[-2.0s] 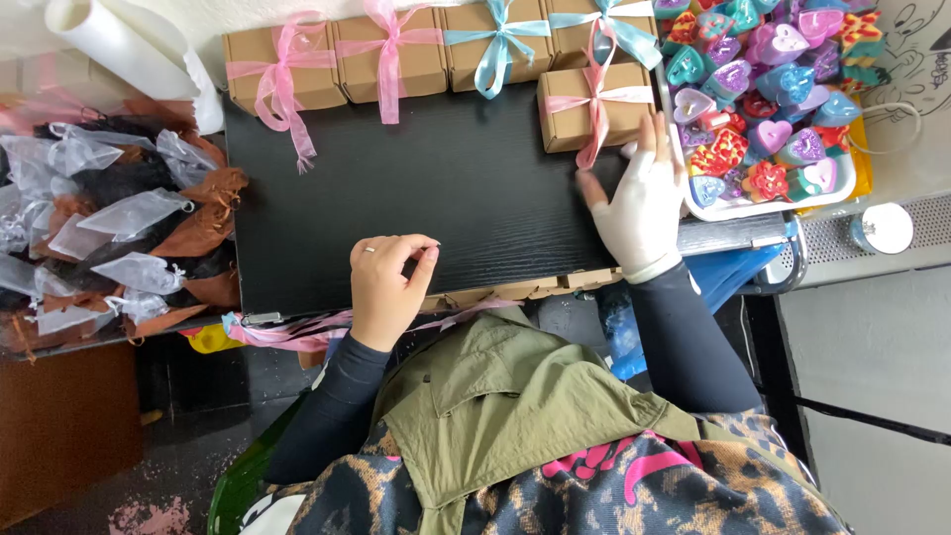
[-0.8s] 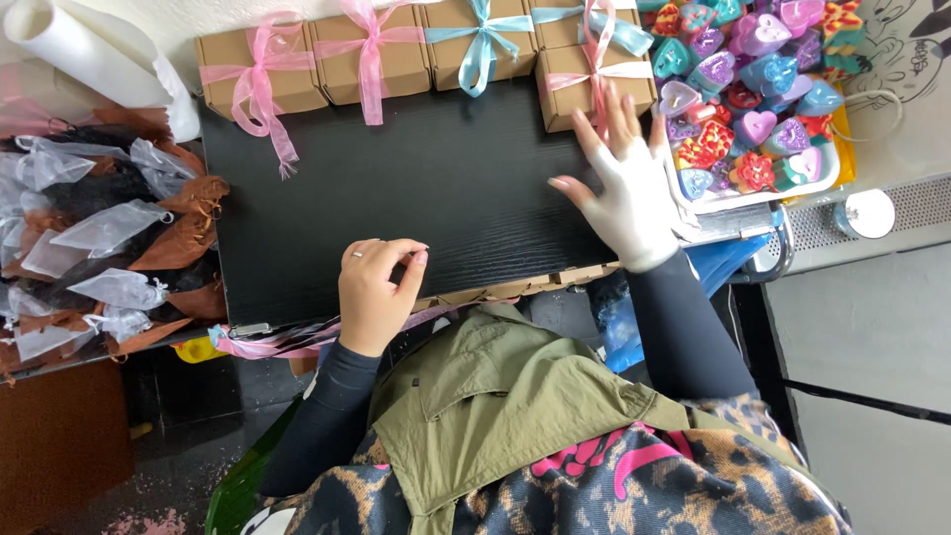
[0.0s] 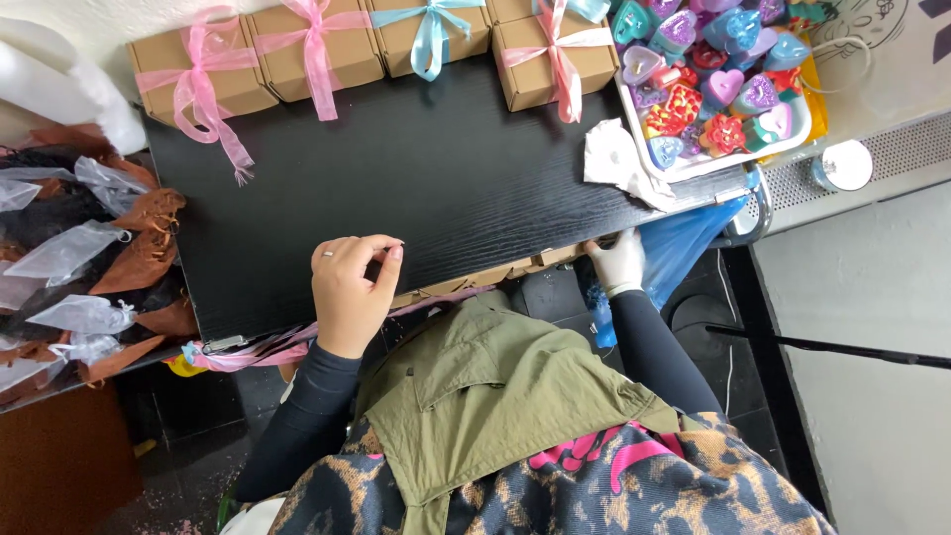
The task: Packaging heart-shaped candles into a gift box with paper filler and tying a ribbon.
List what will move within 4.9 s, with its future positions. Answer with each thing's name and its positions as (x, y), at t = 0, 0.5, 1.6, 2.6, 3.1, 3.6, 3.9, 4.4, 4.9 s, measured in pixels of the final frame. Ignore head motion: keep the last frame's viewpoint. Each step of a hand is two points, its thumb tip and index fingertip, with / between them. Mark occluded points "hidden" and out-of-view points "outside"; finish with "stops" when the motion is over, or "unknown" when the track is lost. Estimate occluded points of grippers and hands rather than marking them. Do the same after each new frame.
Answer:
cardboard box with hinged lid: hidden (634, 250) (506, 234) (457, 200) stops
clump of blue and white shredded paper: hidden hidden hidden hidden hidden (577, 271) (576, 274) (579, 274) (648, 268)
blue plastic bag: (669, 250) (669, 250) (669, 250) (653, 256) (652, 258) (658, 255) (659, 254) (659, 254) (637, 252)
left hand: (396, 248)/(396, 248) (395, 248)/(395, 250) (501, 326)/(462, 231) (543, 360)/(541, 353) (564, 304)/(553, 279) (558, 294)/(551, 254) (566, 296)/(567, 247) (568, 290)/(557, 279) (579, 293)/(548, 289)
right hand: (588, 240)/(617, 222) (616, 278)/(654, 238) (518, 323)/(500, 252) (592, 262)/(583, 266) (587, 262)/(579, 260) (582, 276)/(595, 261) (572, 290)/(580, 272) (574, 287)/(572, 255) (652, 262)/(661, 250)

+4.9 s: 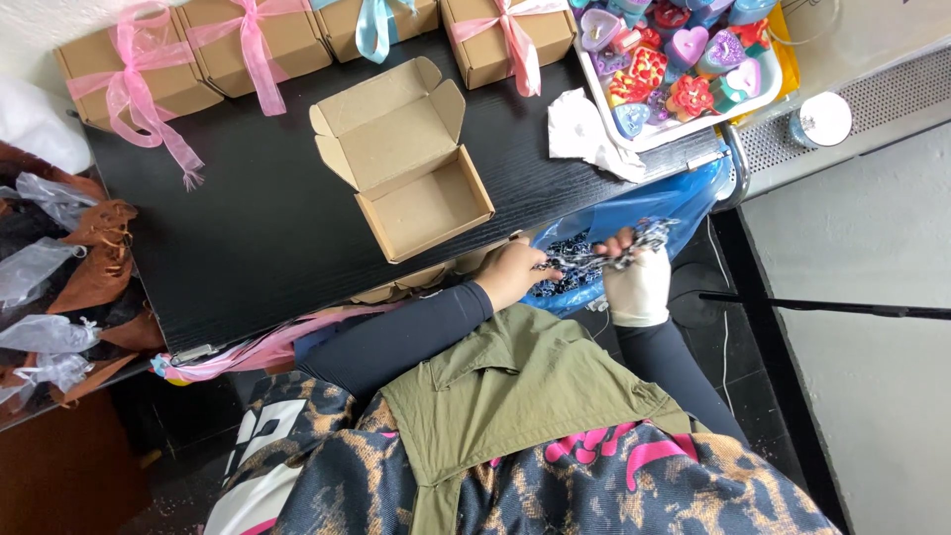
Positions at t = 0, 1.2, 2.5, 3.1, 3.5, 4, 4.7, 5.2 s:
cardboard box with hinged lid: (418, 190) (418, 190) (418, 190) (418, 190) (418, 190) (418, 190) (408, 210) (427, 207)
clump of blue and white shredded paper: (630, 245) (654, 240) (576, 256) (469, 246) hidden hidden (392, 234) (403, 225)
blue plastic bag: (617, 230) (608, 234) (641, 235) stops
left hand: (562, 276)/(531, 273) (542, 263)/(537, 276) (552, 237)/(583, 258) (453, 226)/(466, 194) (430, 240)/(454, 203) (406, 223)/(438, 174) (368, 255)/(363, 179) (419, 306)/(410, 252)
right hand: (632, 239)/(641, 226) (671, 226)/(657, 223) (592, 267)/(567, 236) (507, 288)/(511, 243) (435, 237)/(405, 209) (405, 287)/(359, 252) (476, 255)/(468, 239) (441, 298)/(431, 254)

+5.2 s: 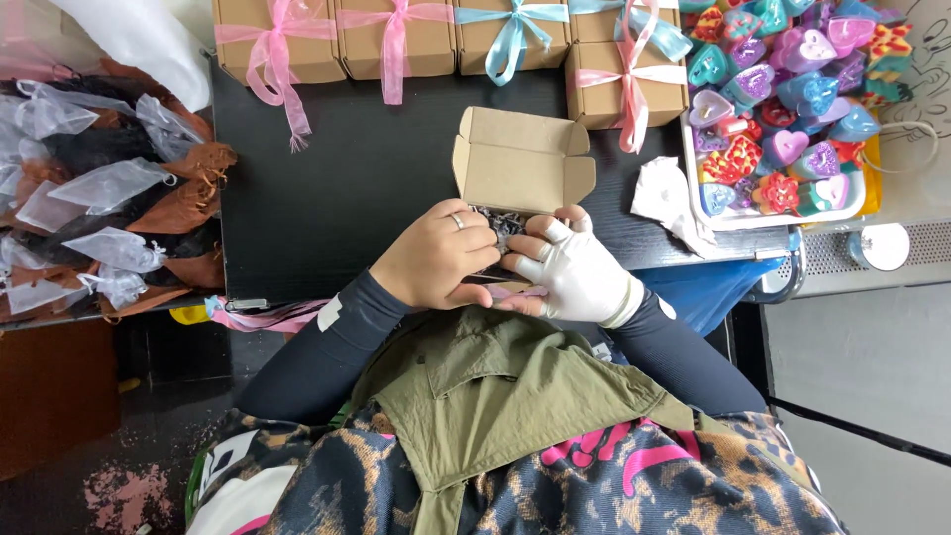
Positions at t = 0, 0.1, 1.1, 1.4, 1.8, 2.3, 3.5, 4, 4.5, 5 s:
cardboard box with hinged lid: (517, 220) (516, 220) (514, 222) (514, 223) (515, 221) (493, 210) stops
clump of blue and white shredded paper: (502, 230) (501, 233) (508, 242) (512, 243) (521, 240) (506, 230) stops
white wiping cloth: (667, 201) (667, 201) (667, 201) (667, 201) (667, 201) (667, 201) (821, 162) (725, 201) (613, 230) (545, 277)
pale lilac heart candle: (710, 107) (710, 107) (710, 107) (710, 107) (710, 107) (710, 107) (708, 104) (621, 201) (513, 277) (527, 301)
left hand: (499, 309)/(493, 257) (501, 308)/(490, 259) (506, 294)/(475, 259) (512, 282)/(488, 245) (504, 285)/(478, 248) (500, 286)/(481, 254) (498, 287)/(486, 263) (483, 261)/(491, 244) (511, 295)/(518, 240) (519, 312)/(506, 233)
right hand: (505, 306)/(507, 263) (507, 311)/(513, 265) (517, 306)/(529, 273) (518, 292)/(530, 253) (537, 286)/(551, 251) (580, 256)/(592, 234) (701, 131)/(726, 93) (595, 223)/(642, 186) (518, 305)/(533, 260) (545, 274)/(524, 272)

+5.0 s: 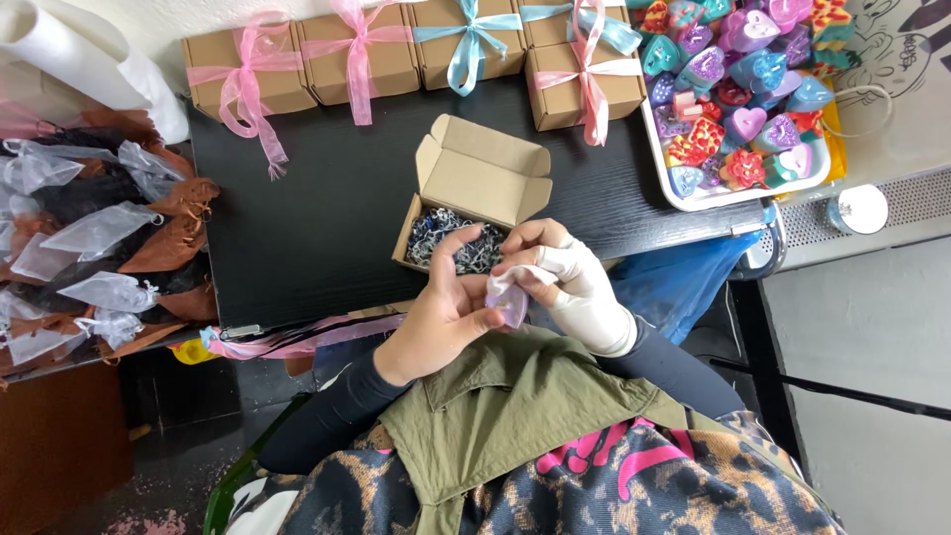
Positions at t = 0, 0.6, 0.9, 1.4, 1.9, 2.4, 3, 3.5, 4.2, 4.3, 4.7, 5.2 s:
cardboard box with hinged lid: (465, 217) (465, 217) (465, 217) (465, 217) (465, 217) (465, 217) (465, 217) (467, 226) (476, 201) stops
white wiping cloth: (522, 278) (531, 268) (532, 303) (538, 296) (540, 327) (578, 304) (794, 163) (721, 195) (589, 253) (589, 245) (509, 276) (528, 280)
pale lilac heart candle: (507, 303) (507, 273) (489, 257) (541, 275) (513, 281) (484, 288) (346, 241) stops
red flower candle: (743, 168) (743, 168) (743, 168) (743, 168) (743, 168) (743, 168) (741, 168) (741, 177) (514, 298) (510, 295) (504, 297) (512, 316)
left hand: (501, 314)/(484, 238) (519, 292)/(517, 239) (489, 286)/(484, 227) (543, 315)/(549, 260) (536, 352)/(556, 286) (494, 308)/(493, 260) (347, 248)/(334, 228) (453, 278)/(457, 266) (511, 319)/(527, 248) (504, 318)/(521, 255) (487, 312)/(492, 229) (513, 352)/(519, 273)
right hand: (521, 275)/(502, 275) (521, 282)/(530, 260) (546, 283)/(542, 280) (563, 240)/(517, 256) (571, 317)/(498, 297) (596, 307)/(568, 313) (726, 184)/(754, 147) (729, 195)/(758, 160) (523, 325)/(506, 278) (526, 338)/(519, 267) (533, 312)/(502, 255) (529, 320)/(522, 291)

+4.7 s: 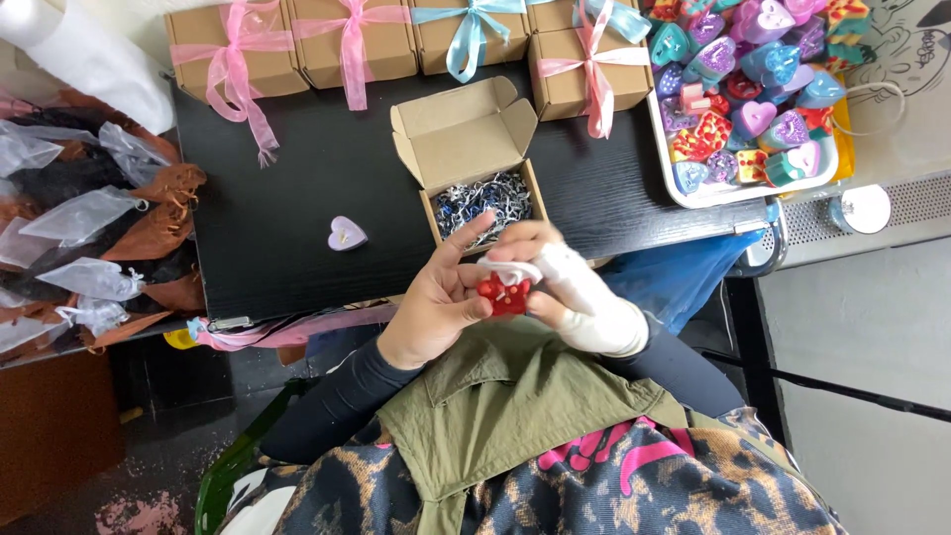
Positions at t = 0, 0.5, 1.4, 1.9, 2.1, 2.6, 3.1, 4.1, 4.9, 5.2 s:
white wiping cloth: (511, 270) (535, 274) (544, 275) (548, 281) (542, 263) (487, 317) (479, 294) hidden hidden (521, 286)
red flower candle: (504, 291) (511, 311) (506, 299) (494, 303) (494, 301) (470, 252) (493, 251) (394, 241) (387, 242) (387, 242)
purple and teal heart candle: hidden (705, 62) (705, 62) (705, 62) (705, 62) (705, 62) (705, 62) (712, 55) (515, 303) (508, 302)
left hand: (486, 307)/(491, 221) (512, 347)/(519, 266) (515, 347)/(503, 251) (502, 346)/(501, 269) (501, 348)/(502, 273) (472, 286)/(471, 217) (471, 249)/(525, 240) (412, 262)/(388, 226) (512, 314)/(530, 270) (503, 322)/(494, 224)
right hand: (533, 307)/(502, 248) (529, 314)/(522, 285) (527, 283)/(528, 274) (552, 289)/(531, 285) (555, 253)/(530, 261) (506, 314)/(477, 299) (480, 279)/(466, 279) (684, 69)/(734, 58) (545, 347)/(539, 241) (519, 322)/(500, 275)

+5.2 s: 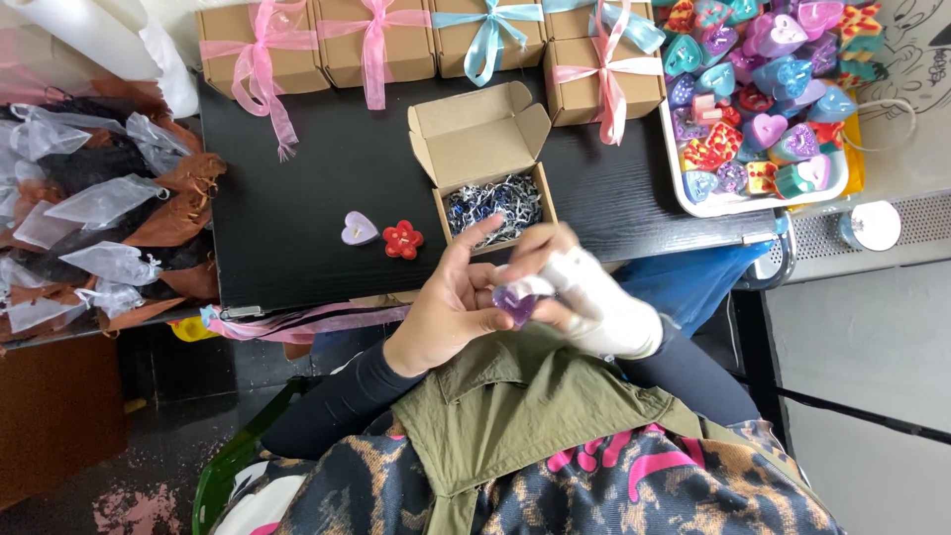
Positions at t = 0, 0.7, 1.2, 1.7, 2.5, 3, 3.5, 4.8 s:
white wiping cloth: (529, 285) (488, 319) (514, 347) (532, 351) (624, 189) (634, 160) (637, 172) (637, 172)
purple and teal heart candle: (516, 300) (460, 254) (518, 305) (514, 316) (337, 249) (333, 251) (348, 246) (348, 246)
left hand: (509, 321)/(503, 224) (461, 278)/(457, 226) (527, 327)/(529, 283) (508, 341)/(529, 304) (352, 260)/(327, 234) (346, 263)/(321, 238) (348, 252)/(318, 215) (105, 155)/(120, 134)
right hand: (526, 322)/(508, 274) (492, 328)/(477, 313) (553, 315)/(476, 280) (554, 315)/(536, 345) (625, 205)/(627, 183) (573, 214)/(634, 170) (610, 210)/(609, 194) (587, 198)/(586, 192)

